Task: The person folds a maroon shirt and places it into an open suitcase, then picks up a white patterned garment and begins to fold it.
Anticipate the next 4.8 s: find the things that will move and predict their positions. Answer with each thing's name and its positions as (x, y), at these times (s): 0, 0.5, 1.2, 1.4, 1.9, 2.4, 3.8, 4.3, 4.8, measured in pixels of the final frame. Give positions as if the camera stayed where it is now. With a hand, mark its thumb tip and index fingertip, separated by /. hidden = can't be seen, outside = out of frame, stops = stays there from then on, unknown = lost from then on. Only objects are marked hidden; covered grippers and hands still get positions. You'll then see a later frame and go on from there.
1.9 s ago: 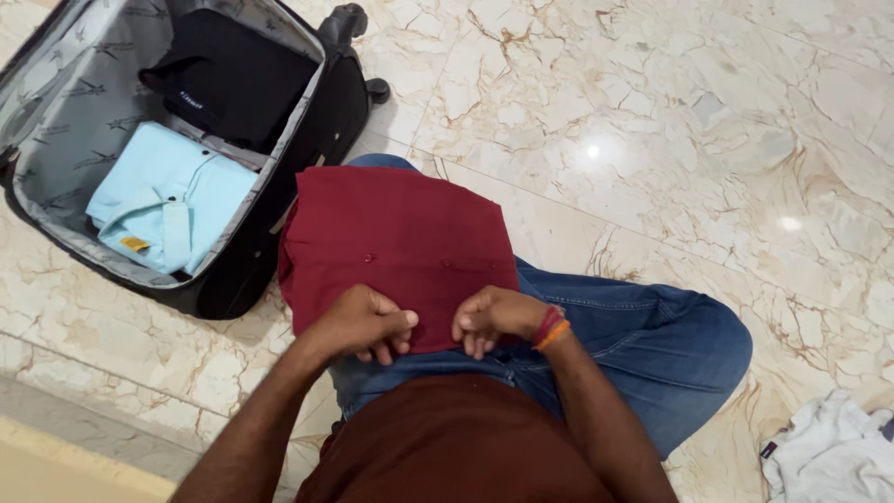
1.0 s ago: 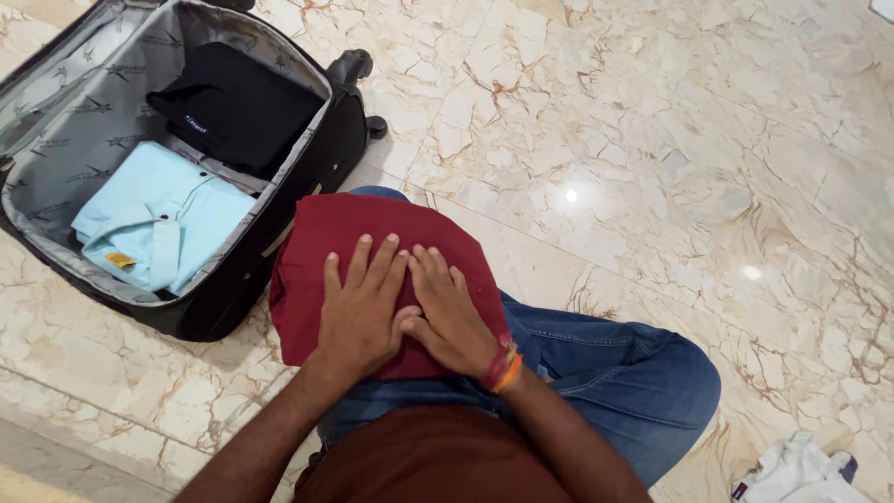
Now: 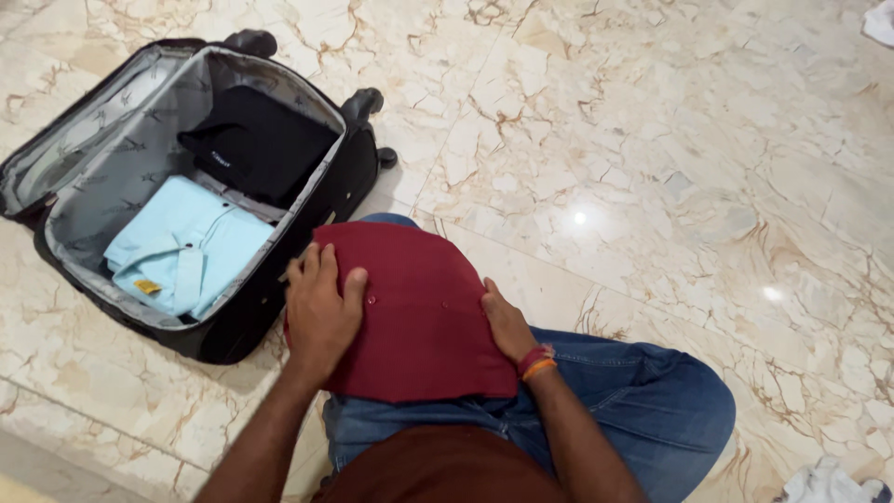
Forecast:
maroon shirt: (402, 310) (374, 306) (381, 305) (383, 305) (374, 320) (393, 309) (403, 305) stops
left hand: (361, 272)/(326, 244) (465, 368)/(441, 302) (407, 331)/(351, 268) (392, 321)/(337, 266) (398, 289)/(383, 243) (370, 263)/(347, 223) (377, 322)/(325, 276) (433, 345)/(409, 288) (411, 336)/(353, 271)
right hand: (486, 292)/(487, 278) (434, 351)/(465, 291) (441, 353)/(483, 293) (444, 350)/(491, 294) (367, 320)/(379, 250) (468, 280)/(457, 268) (471, 384)/(497, 404) (431, 381)/(462, 305) (473, 342)/(501, 301)

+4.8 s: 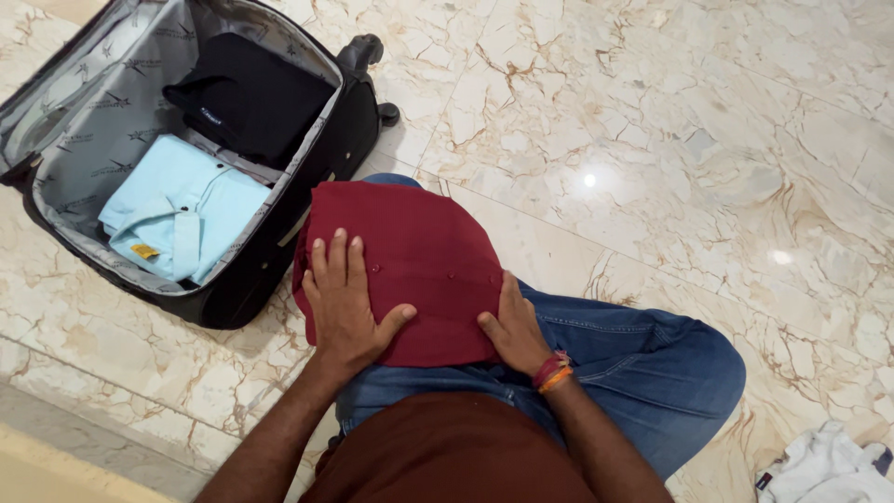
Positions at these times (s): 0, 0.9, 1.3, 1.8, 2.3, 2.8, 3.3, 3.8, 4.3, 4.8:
maroon shirt: (402, 272) (419, 280) (433, 291) (464, 305) (430, 294) (394, 289) (403, 292) (396, 294) (397, 292) (402, 288)
left hand: (415, 309)/(354, 242) (325, 262)/(298, 233) (412, 286)/(427, 262) (447, 283)/(469, 264) (384, 257)/(422, 252) (377, 274)/(373, 239) (372, 269)/(355, 226) (360, 275)/(321, 223) (425, 292)/(423, 243) (419, 286)/(408, 218)
right hand: (479, 314)/(508, 272) (520, 285)/(510, 275) (550, 300)/(547, 277) (584, 313)/(583, 291) (471, 304)/(476, 278) (410, 293)/(409, 266) (391, 327)/(428, 247) (380, 335)/(402, 254) (413, 322)/(427, 246) (383, 290)/(405, 211)

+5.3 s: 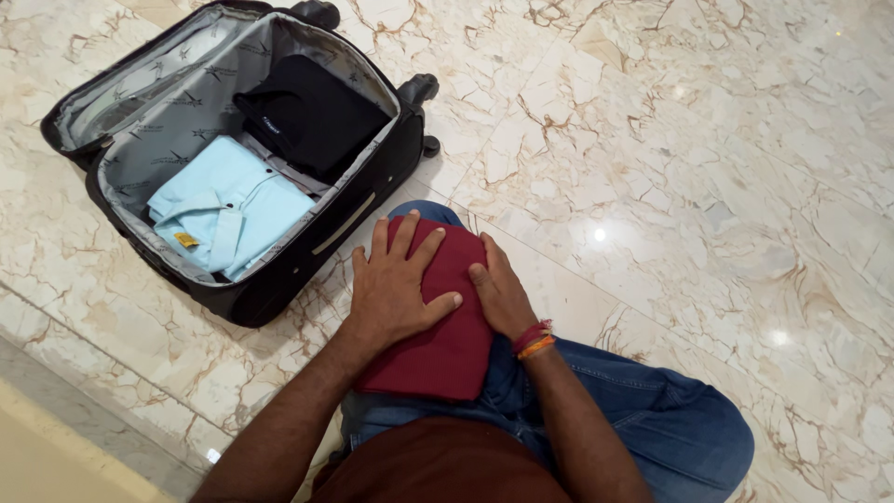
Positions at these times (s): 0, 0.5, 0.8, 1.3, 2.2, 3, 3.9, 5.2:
left hand: (457, 302)/(438, 233) (454, 299)/(437, 238) (455, 301)/(438, 238) (459, 296)/(441, 235) (463, 296)/(443, 242) (480, 332)/(445, 266) (427, 340)/(351, 289) (437, 344)/(372, 287)
right hand: (472, 264)/(486, 232) (508, 278)/(470, 289) (471, 329)/(454, 353) (479, 391)/(487, 406) (439, 420)/(423, 412) (418, 296)/(432, 240) (426, 278)/(434, 236) (405, 231)/(406, 196)

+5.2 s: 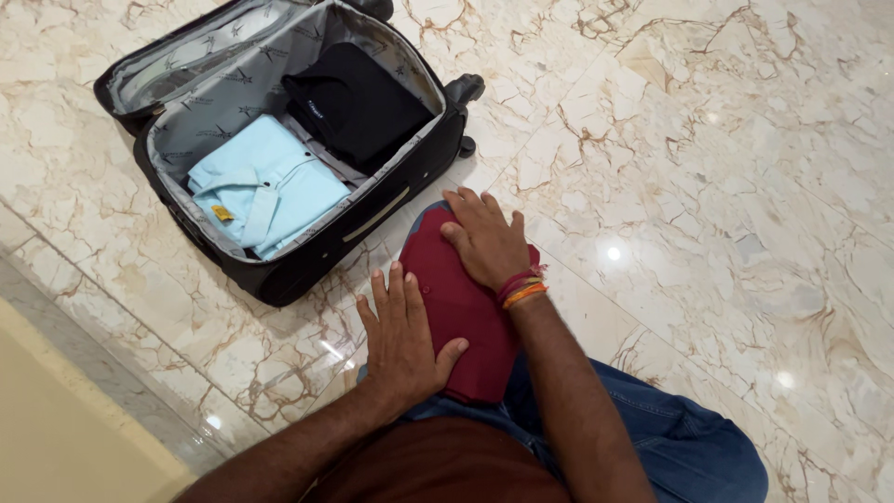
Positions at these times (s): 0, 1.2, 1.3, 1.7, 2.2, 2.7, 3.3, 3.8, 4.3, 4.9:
maroon shirt: (458, 305) (468, 303) (467, 301) (464, 299) (466, 299) (471, 299) (470, 305) (468, 305) (460, 303) (484, 287)
left hand: (464, 342)/(407, 279) (462, 285)/(454, 233) (461, 284)/(454, 233) (466, 288)/(454, 232) (463, 285)/(451, 229) (465, 290)/(454, 235) (467, 290)/(454, 235) (465, 293)/(448, 234) (414, 285)/(410, 258) (419, 282)/(411, 263)
right hand: (445, 227)/(449, 192) (438, 283)/(489, 230) (448, 277)/(501, 230) (478, 275)/(526, 237) (526, 283)/(568, 260) (503, 309)/(475, 342) (501, 333)/(466, 349) (482, 394)/(468, 410) (531, 313)/(520, 292) (542, 337)/(569, 318)

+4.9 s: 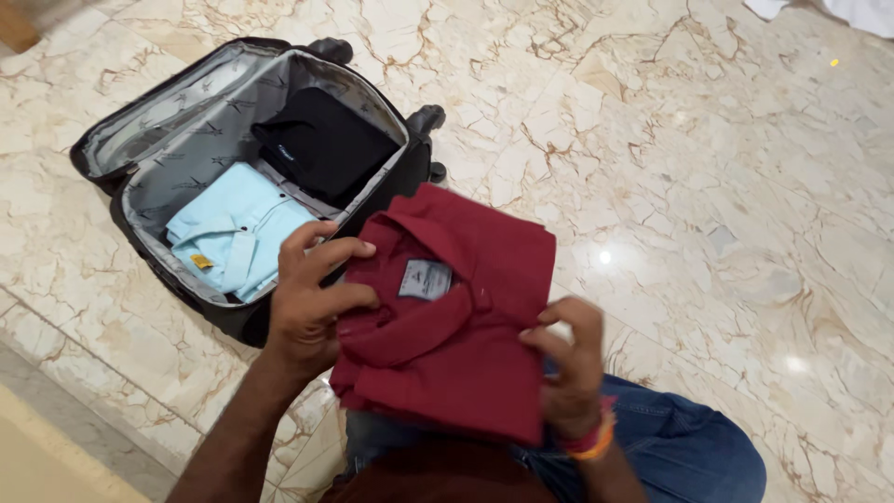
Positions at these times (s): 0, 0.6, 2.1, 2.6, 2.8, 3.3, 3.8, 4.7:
maroon shirt: (447, 313) (438, 311) (428, 311) stops
left hand: (383, 316)/(371, 298) (412, 307)/(431, 292) (404, 302)/(406, 290) (399, 302)/(386, 288) (401, 303)/(388, 287) (405, 301)/(405, 281) (468, 437)/(472, 386) (453, 393)/(453, 365)
right hand: (511, 355)/(531, 332) (487, 352)/(482, 331) (451, 251)/(450, 234) (401, 290)/(421, 272) (418, 263)/(415, 261) (424, 299)/(416, 282) (445, 279)/(429, 269) (442, 281)/(428, 266)

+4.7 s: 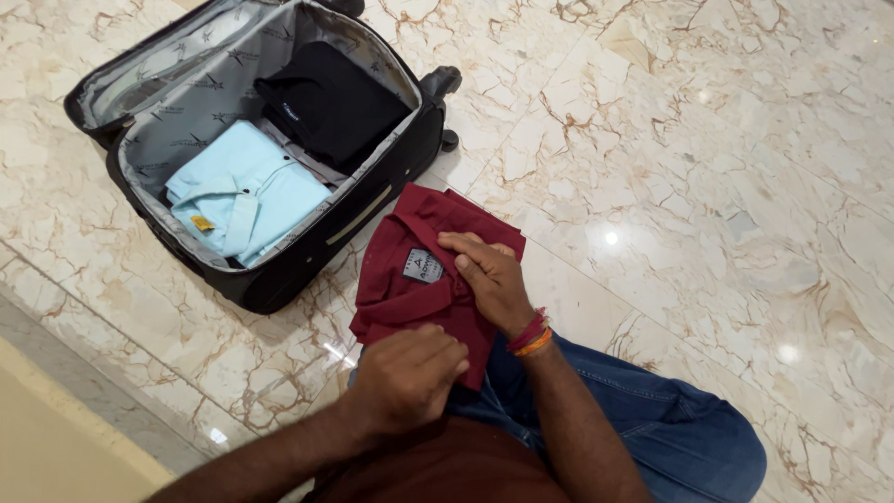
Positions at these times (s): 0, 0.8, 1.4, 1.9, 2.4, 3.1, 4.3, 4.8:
left hand: (461, 371)/(463, 343) (437, 279)/(443, 259) (458, 289)/(465, 257) (457, 287)/(464, 251) (454, 285)/(451, 245) (456, 286)/(443, 259) (452, 284)/(447, 253) (454, 281)/(450, 251)
right hand: (456, 256)/(442, 239) (444, 363)/(480, 311) (423, 334)/(460, 289) (449, 365)/(505, 324) (436, 294)/(464, 236) (435, 294)/(432, 248) (463, 282)/(473, 244) (510, 244)/(513, 229)

